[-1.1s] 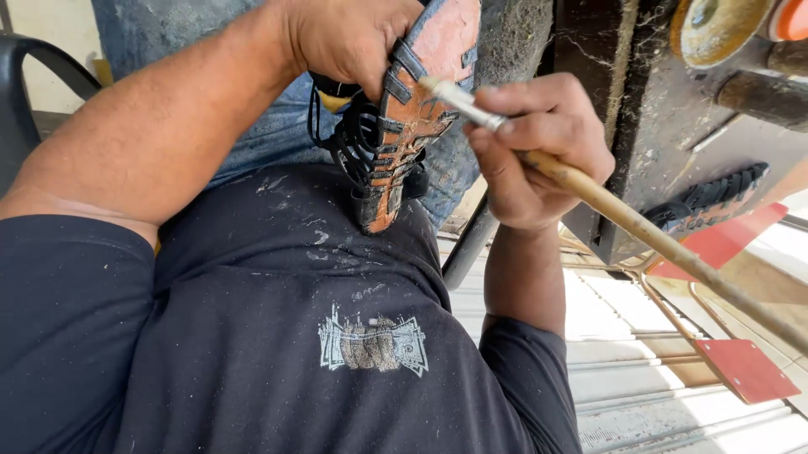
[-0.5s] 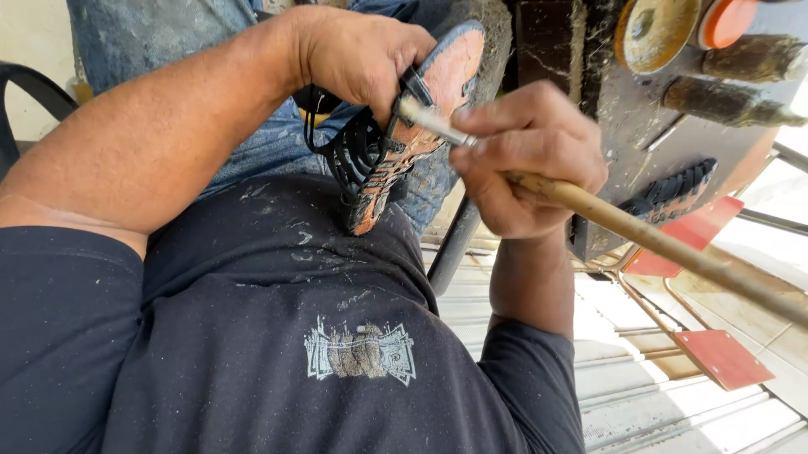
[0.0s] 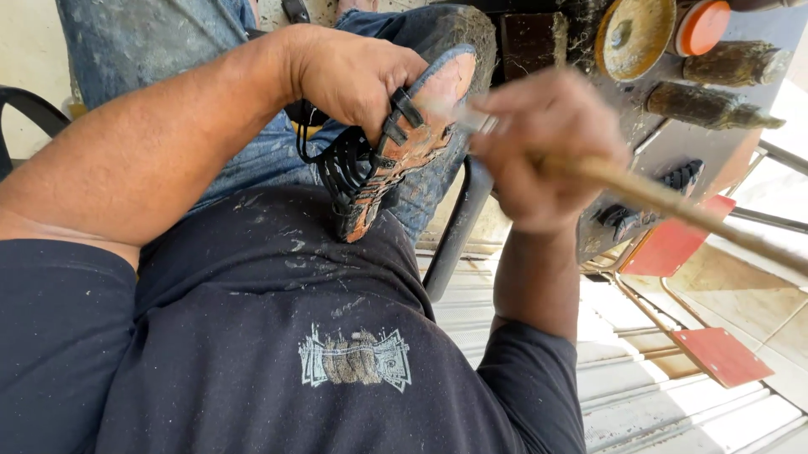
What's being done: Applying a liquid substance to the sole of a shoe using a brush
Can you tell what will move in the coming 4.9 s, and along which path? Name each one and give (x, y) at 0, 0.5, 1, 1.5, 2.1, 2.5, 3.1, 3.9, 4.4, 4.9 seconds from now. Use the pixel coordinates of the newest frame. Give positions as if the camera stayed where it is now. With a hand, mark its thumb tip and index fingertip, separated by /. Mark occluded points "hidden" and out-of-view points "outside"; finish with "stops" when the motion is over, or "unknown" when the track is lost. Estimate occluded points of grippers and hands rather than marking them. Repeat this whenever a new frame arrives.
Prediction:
black strappy sandal with orange sole: (401, 144) (393, 143) (399, 144) (404, 149) (389, 146) (387, 139) (421, 58) (415, 108) (430, 118) (431, 116)
long wooden-handled brush: (638, 189) (654, 183) (634, 187) (661, 186) (570, 220) (556, 241) (780, 174) (749, 161) (541, 215) (556, 221)
left hand: (399, 165)/(399, 152) (387, 165)/(402, 162) (394, 166)/(383, 157) (400, 175)/(395, 169) (379, 159)/(410, 142) (394, 142)/(424, 132) (423, 86)/(436, 50) (394, 129)/(394, 90) (403, 133)/(405, 100) (393, 138)/(403, 98)
right hand: (486, 115)/(508, 134) (516, 129)/(534, 137) (505, 151)/(513, 169) (502, 133)/(516, 153) (423, 169)/(424, 182) (410, 189)/(411, 204) (651, 74)/(659, 79) (692, 60)/(683, 73) (435, 152)/(453, 155) (419, 157)/(431, 166)

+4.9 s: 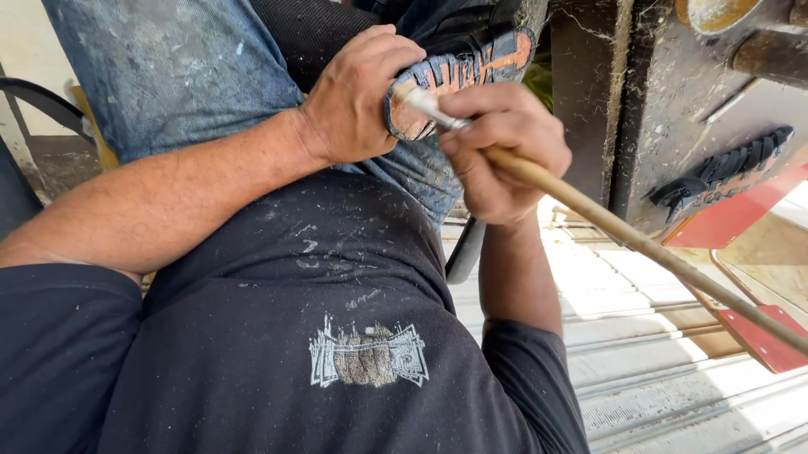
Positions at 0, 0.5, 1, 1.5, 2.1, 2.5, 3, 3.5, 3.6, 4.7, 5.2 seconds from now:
black strappy sandal with orange sole: (457, 76) (458, 76) (464, 73) (431, 100) (427, 102) (424, 104) (400, 115) (412, 124) (417, 126) hidden (352, 34)
long wooden-handled brush: (606, 221) (626, 175) (620, 245) (732, 220) outside outside (742, 193) (758, 169) (799, 176) (634, 181) (763, 252)
left hand: (412, 104)/(424, 54) (433, 93)/(425, 58) (424, 89)/(416, 67) (420, 131)/(403, 134) (387, 107)/(424, 109) (395, 110)/(436, 114) (395, 134)/(417, 134) (401, 152)/(410, 152) (409, 157)/(429, 157) unknown
right hand: (439, 136)/(453, 147) (464, 113)/(482, 125) (462, 144)/(469, 161) (541, 120)/(561, 129) (578, 131)/(618, 139) (566, 116)/(608, 122) (534, 159)/(551, 166) (602, 98)/(636, 105) (603, 116)/(616, 127) (460, 144)/(475, 160) (523, 216)/(529, 211)

